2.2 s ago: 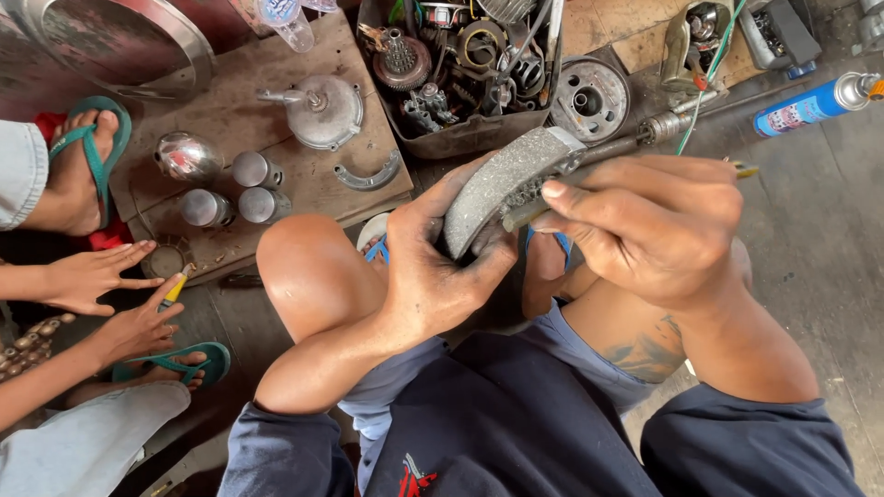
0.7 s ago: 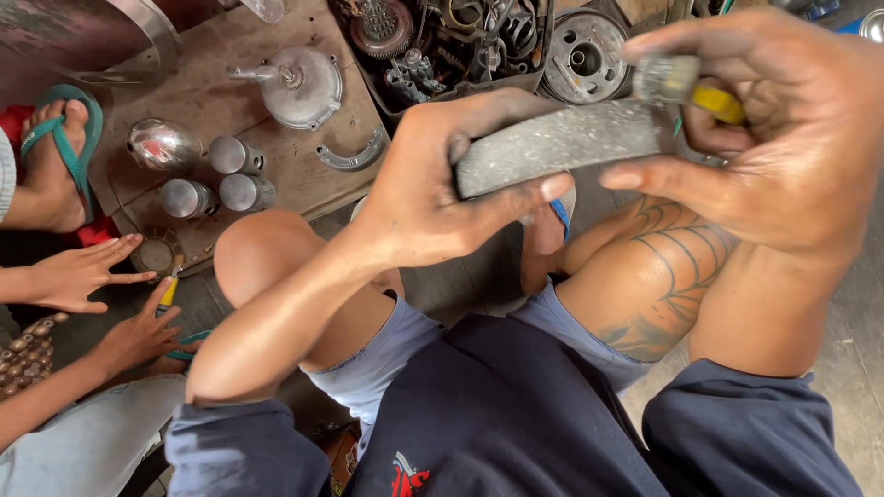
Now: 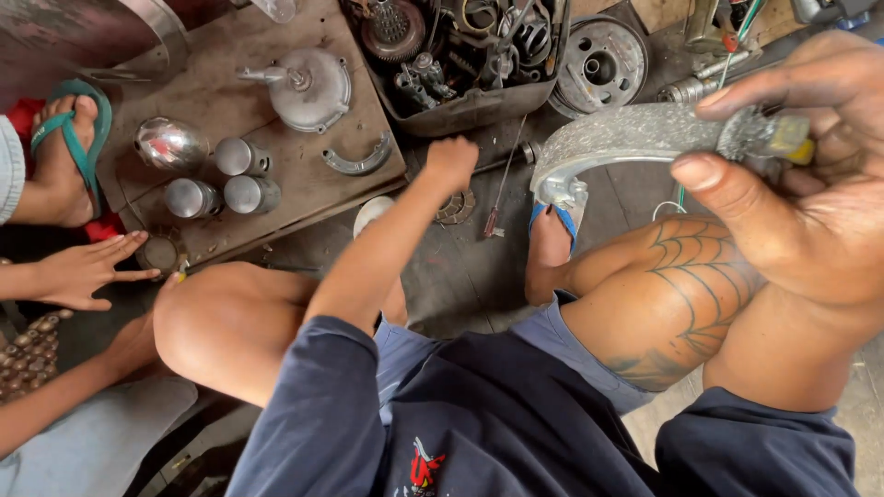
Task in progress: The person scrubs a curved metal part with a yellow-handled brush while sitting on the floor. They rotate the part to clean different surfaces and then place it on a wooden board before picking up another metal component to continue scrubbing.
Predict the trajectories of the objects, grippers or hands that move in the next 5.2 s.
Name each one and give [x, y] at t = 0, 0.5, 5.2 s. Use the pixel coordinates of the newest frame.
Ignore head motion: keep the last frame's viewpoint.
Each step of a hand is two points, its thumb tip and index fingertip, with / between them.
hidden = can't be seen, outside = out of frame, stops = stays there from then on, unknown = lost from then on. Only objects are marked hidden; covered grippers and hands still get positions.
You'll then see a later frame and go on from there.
curved brake shoe with grey lining: [622, 139] [614, 124] [545, 231]
yellow-handled wire brush: [780, 138] [762, 125] hidden
round clutch plate ring: [454, 206] [458, 201] [345, 153]
left hand: [471, 180]/[467, 163] [442, 196]/[450, 175] [604, 269]/[620, 210]
right hand: [687, 154]/[732, 97] [662, 141]/[710, 88] unknown

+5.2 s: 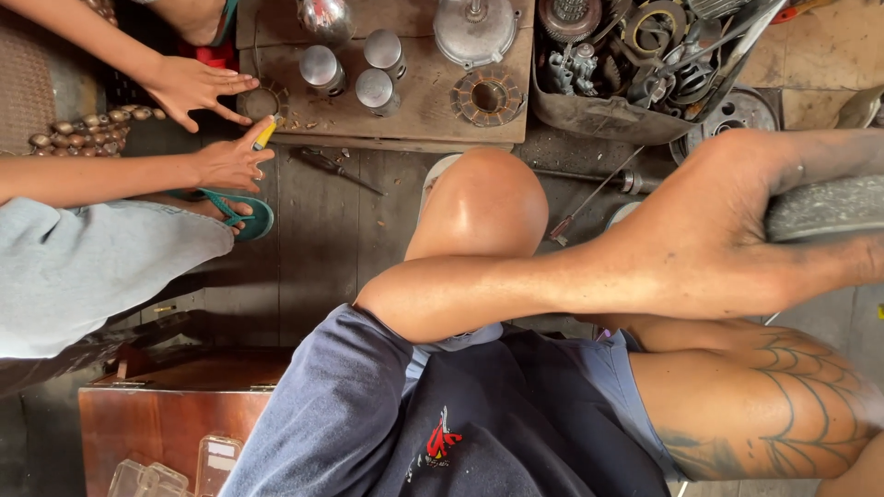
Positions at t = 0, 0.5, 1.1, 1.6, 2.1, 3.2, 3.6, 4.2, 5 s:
curved brake shoe with grey lining: [836, 207] [880, 212] [860, 114] [865, 129] [847, 112] [771, 76] [760, 93] [812, 81] [861, 102]
left hand: outside outside [852, 151]/[859, 102] [852, 176]/[857, 108] [838, 161]/[840, 101] [772, 119]/[757, 84] [764, 132]/[761, 86] [818, 126]/[808, 90] [858, 146]/[842, 104]

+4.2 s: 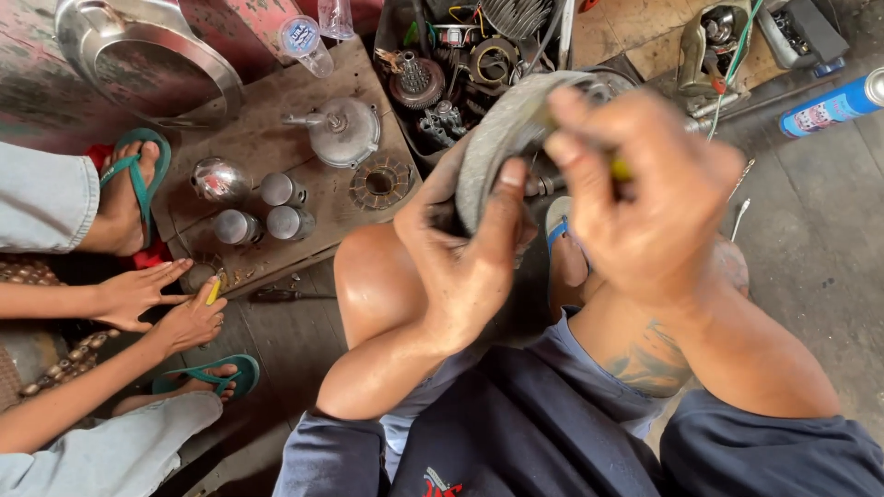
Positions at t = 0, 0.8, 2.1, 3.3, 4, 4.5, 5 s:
curved brake shoe with grey lining: [497, 131] [535, 132] [550, 138] [616, 156] [582, 145] [551, 137] [528, 131]
yellow-handled wire brush: [610, 159] [653, 150] [652, 174] [588, 222] [551, 212] [543, 200] [511, 215]
left hand: [514, 163]/[508, 131] [545, 167]/[534, 132] [558, 175]/[538, 130] [513, 122]/[496, 103] [512, 115]/[573, 155] [518, 123]/[545, 156] [494, 112]/[547, 145]
right hand: [563, 127]/[571, 115] [596, 158]/[621, 109] [598, 161]/[624, 155] [576, 236]/[597, 216] [546, 219]/[555, 204] [531, 215]/[545, 200] [507, 220]/[524, 214]

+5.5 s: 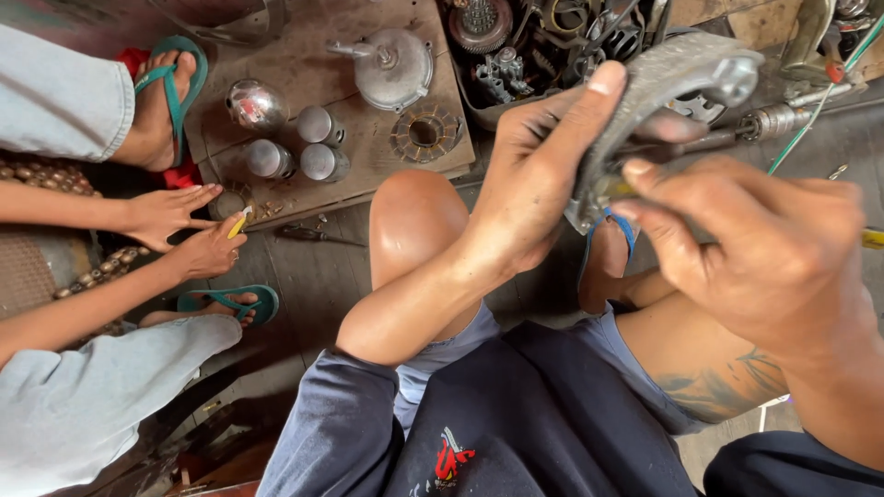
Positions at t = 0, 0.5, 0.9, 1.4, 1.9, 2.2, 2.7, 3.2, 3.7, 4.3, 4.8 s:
curved brake shoe with grey lining: [649, 97] [649, 98] [655, 104] [663, 106] [671, 128] [685, 135] [703, 140] [787, 100] [866, 280] [812, 263] [725, 174]
yellow-handled wire brush: [624, 186] [629, 185] [612, 213] [615, 217] [652, 189] [656, 197] [656, 212] [681, 257] [799, 360] [844, 293] [799, 231]
left hand: [615, 77]/[677, 122] [618, 83]/[688, 130] [621, 88]/[692, 145] [633, 90]/[692, 137] [653, 108]/[663, 192] [664, 114]/[675, 188] [672, 116]/[723, 165] [735, 110]/[796, 119] [783, 315]/[820, 284] [748, 303]/[732, 330] [659, 225]/[671, 259]
right hand: [621, 202]/[645, 181] [625, 199]/[665, 184] [614, 224]/[639, 194] [619, 235]/[638, 195] [655, 187]/[679, 174] [652, 206]/[674, 178] [680, 217]/[667, 216] [678, 267]/[712, 246] [723, 357]/[746, 345] [776, 268]/[803, 250] [734, 211]/[782, 198]

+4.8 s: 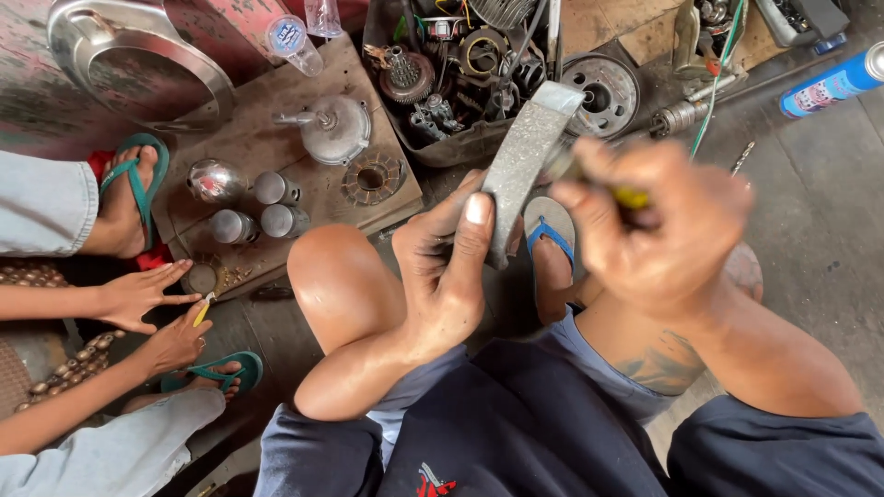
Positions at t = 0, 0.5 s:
curved brake shoe with grey lining: [522, 155] [545, 144]
yellow-handled wire brush: [615, 191] [615, 84]
left hand: [479, 201]/[515, 229] [537, 195]/[490, 132]
right hand: [563, 185]/[599, 169] [591, 116]/[633, 8]

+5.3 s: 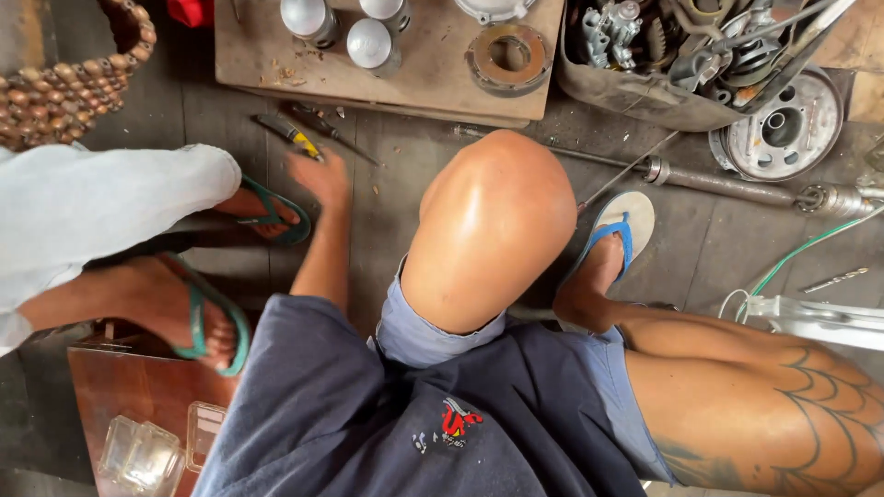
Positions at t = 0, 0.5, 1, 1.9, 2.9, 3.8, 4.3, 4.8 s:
curved brake shoe with grey lining: hidden hidden outside outside outside [712, 308] [748, 289] [747, 287]
yellow utility knife: [297, 138] [294, 137] outside [660, 28] hidden [794, 61] stops
left hand: [324, 147]/[306, 149] [298, 131]/[282, 141] [533, 35]/[511, 4] [667, 44]/[663, 3] outside [809, 372]/[812, 311] [811, 371]/[825, 313] [797, 355]/[798, 300]

